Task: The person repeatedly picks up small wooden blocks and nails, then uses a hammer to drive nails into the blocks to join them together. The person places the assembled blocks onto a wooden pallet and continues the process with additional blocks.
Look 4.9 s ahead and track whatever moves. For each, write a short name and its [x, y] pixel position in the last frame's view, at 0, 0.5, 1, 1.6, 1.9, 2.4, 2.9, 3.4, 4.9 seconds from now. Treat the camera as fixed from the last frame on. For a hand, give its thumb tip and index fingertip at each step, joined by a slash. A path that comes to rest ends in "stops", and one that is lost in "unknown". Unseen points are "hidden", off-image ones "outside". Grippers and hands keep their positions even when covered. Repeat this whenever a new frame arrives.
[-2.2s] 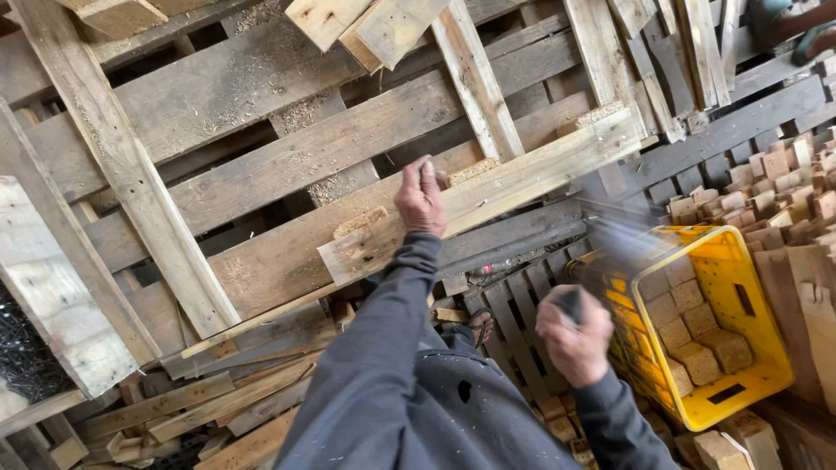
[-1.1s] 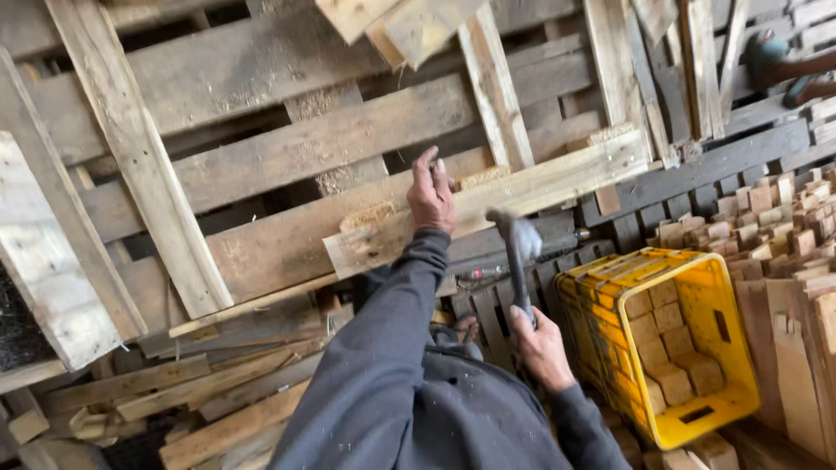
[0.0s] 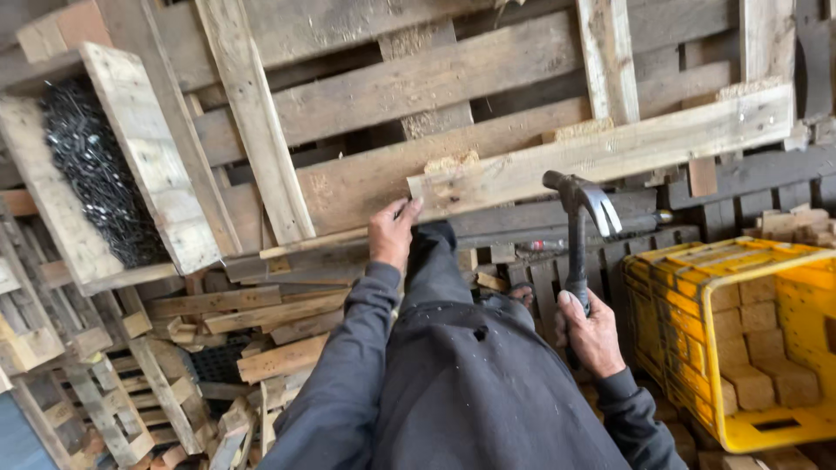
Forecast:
claw hammer: [577, 251] [524, 255] [511, 254] [508, 266] [540, 281] [534, 237] [519, 227] [519, 227] [529, 238]
handful of nails: [400, 210] hidden hidden hidden hidden [412, 203] [398, 215] [422, 225] [446, 186]
left hand: [418, 202]/[413, 203] [425, 193]/[416, 196] [427, 191]/[414, 184] [427, 191]/[407, 176] [428, 190]/[413, 181] [433, 195]/[421, 197] [390, 191]/[404, 188] [414, 201]/[421, 201] [467, 173]/[463, 166]
right hand: [562, 294]/[558, 304] [518, 269]/[511, 282] [504, 263]/[498, 278] [504, 275]/[498, 292] [543, 294]/[533, 308] [525, 285]/[532, 289] [512, 271]/[517, 270] [512, 269]/[519, 273] [527, 285]/[528, 292]

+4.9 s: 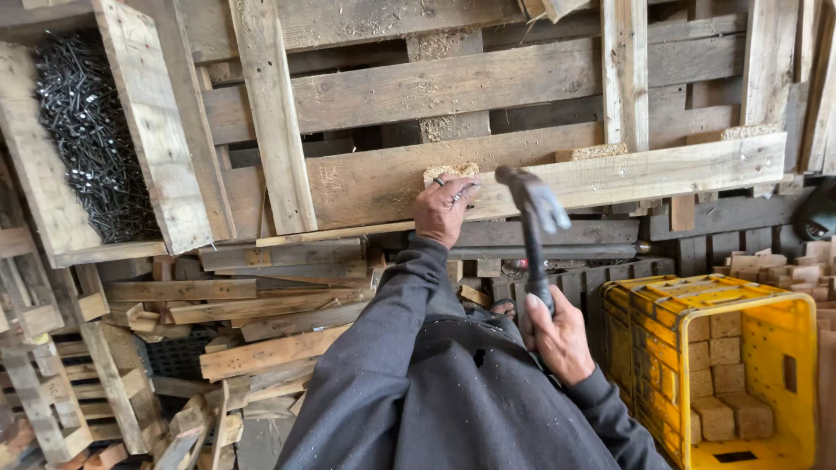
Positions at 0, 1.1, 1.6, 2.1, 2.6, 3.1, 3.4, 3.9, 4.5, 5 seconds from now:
claw hammer: [534, 255] [532, 243] [528, 248] [728, 301] [716, 116] [574, 205] [530, 233] [532, 230] [520, 236] [528, 249]
handful of nails: [457, 195] [421, 192] [416, 192] [407, 165] hidden hidden hidden [408, 204] [426, 195] [440, 207]
left hand: [480, 185]/[476, 177] [440, 190]/[427, 186] [436, 182]/[426, 181] [402, 140]/[404, 152] [392, 145]/[397, 145] [399, 140]/[396, 133] [400, 149]/[391, 134] [390, 175]/[396, 177] [448, 176]/[449, 186] [464, 195]/[463, 185]
right hand: [530, 300]/[528, 307] [532, 282]/[534, 297] [524, 278]/[528, 289] [711, 360]/[659, 339] [644, 245]/[616, 251] [615, 251]/[613, 242] [536, 262]/[542, 263] [529, 262]/[536, 270] [522, 275]/[526, 284] [532, 296]/[532, 300]

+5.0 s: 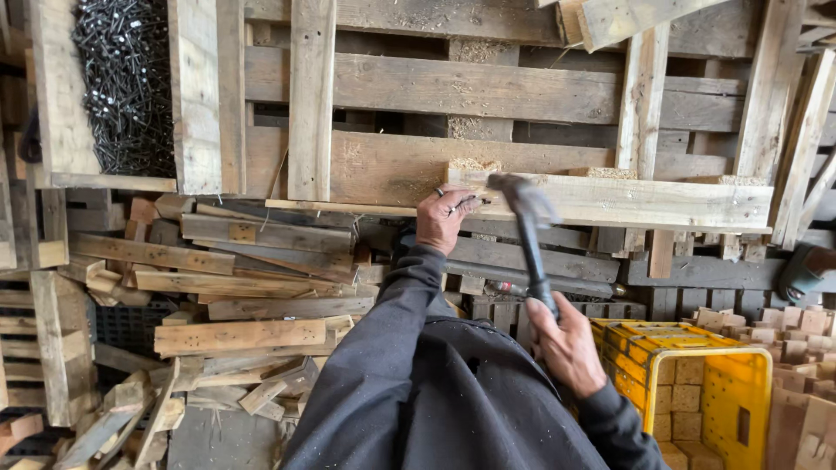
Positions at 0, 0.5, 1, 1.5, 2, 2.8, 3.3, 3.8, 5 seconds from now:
claw hammer: [533, 257] [532, 239] [573, 222] [536, 232] [513, 255] [491, 59] stops
pale plank and block assembly: [610, 201] [610, 201] [610, 201] [610, 201] [610, 201] [610, 201] [601, 237] [627, 309] hidden
handful of nails: [455, 205] [416, 175] hidden hidden hidden [438, 167] hidden hidden [586, 369]
left hand: [479, 198]/[481, 188] [416, 154]/[414, 160] [415, 155]/[408, 159] [412, 158]/[408, 161] [415, 162]/[414, 166] [442, 140]/[446, 163] [519, 214]/[500, 214] [510, 260]/[489, 257] [606, 345]/[609, 361]
right hand: [531, 302]/[529, 308] [530, 284]/[525, 294] [562, 272]/[552, 283] [536, 277]/[531, 286] [519, 295]/[527, 303] [516, 109]/[525, 94] [538, 230]/[524, 231] [536, 315]/[533, 295] [634, 368]/[619, 349]

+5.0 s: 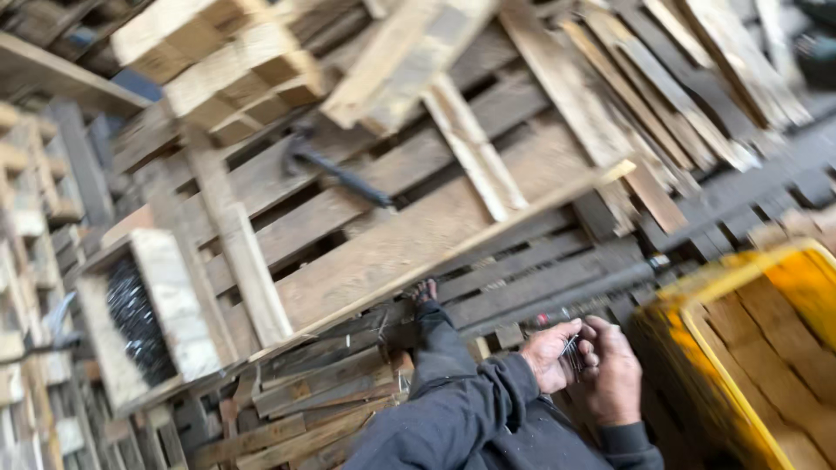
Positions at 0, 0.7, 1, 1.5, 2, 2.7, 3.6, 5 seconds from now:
chipboard block: [277, 57] [277, 57] [278, 51] [323, 98] [470, 239] [493, 197] [544, 172] [560, 161]
chipboard block: [232, 77] [232, 77] [242, 75] [280, 126] [426, 257] [403, 232] [405, 237] [440, 228]
chipboard block: [195, 98] [195, 98] [209, 99] [237, 152] [381, 266] [364, 255] stops
left hand: [577, 322]/[587, 335] [168, 105]/[175, 115] [198, 97]/[219, 110] [240, 179]/[256, 193] [376, 288]/[386, 297] [439, 248]/[420, 232] [457, 248]/[446, 237] [435, 264]/[432, 253]
right hand: [612, 330]/[594, 319] [284, 61]/[301, 61] [257, 35]/[278, 45] [328, 88]/[338, 82] [481, 242]/[494, 230] [486, 225]/[520, 181] [536, 208]/[552, 138] [443, 272]/[471, 217]

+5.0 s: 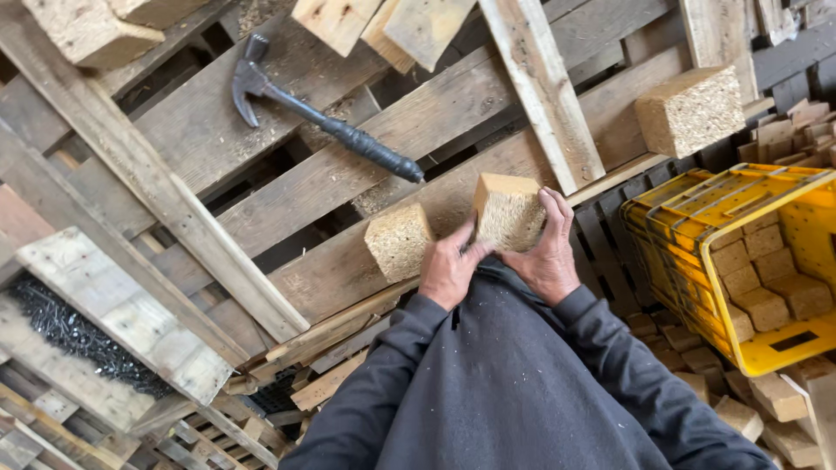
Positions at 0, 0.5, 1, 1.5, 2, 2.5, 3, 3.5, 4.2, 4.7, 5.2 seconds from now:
handful of nails: hidden hidden hidden hidden hidden hidden hidden hidden [346, 227] [452, 211] hidden
chipboard block: [508, 213] [510, 211] [534, 185] stops
chipboard block: [400, 242] [400, 242] [417, 255] [407, 239] [414, 224] [410, 241] [412, 240] [385, 269] [382, 262] stops
left hand: [484, 240]/[471, 213] [479, 203]/[473, 189] [425, 199]/[424, 192] [407, 269]/[402, 246] [420, 247]/[408, 210] [392, 211]/[394, 230] [401, 221]/[389, 227] [375, 251]/[373, 235] [352, 194]/[361, 192] [456, 179]/[471, 179] [513, 35]/[527, 41]
right hand: [494, 249]/[544, 190] [542, 225]/[547, 202] [504, 262]/[507, 252] [436, 232]/[439, 205] [452, 232]/[452, 210] [442, 230]/[427, 208] [432, 225]/[443, 216] [424, 272]/[424, 262] [498, 13]/[521, 0] outside [683, 47]/[658, 42]

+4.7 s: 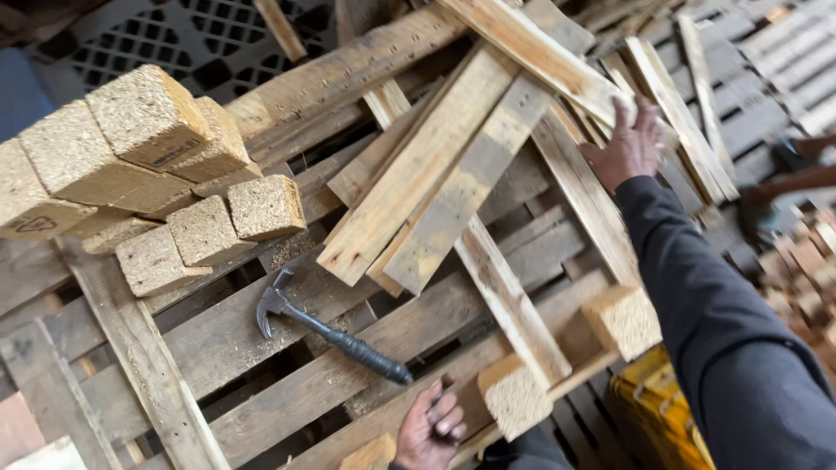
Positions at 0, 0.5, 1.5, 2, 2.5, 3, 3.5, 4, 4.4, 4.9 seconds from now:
yellowish wooden plank: [555, 63] [498, 165] [513, 425] [510, 392] [513, 392] [508, 393] [518, 406] [511, 366] [511, 354] [510, 392]
left hand: [436, 382]/[450, 381] [470, 278]/[480, 279] [482, 460]/outside [478, 404]/[480, 416] [504, 413]/[462, 385] [506, 421]/[470, 376] [513, 432]/[481, 373] [486, 359]/[470, 327] [474, 355]/[463, 320] [502, 404]/[475, 356]
right hand: [572, 147]/[611, 86] [593, 279]/[575, 274] [647, 351]/[634, 330] [623, 301]/[624, 277] [617, 299]/[615, 281] [637, 353]/[663, 334] outside outside/[586, 469] outside [659, 367]/[649, 350]

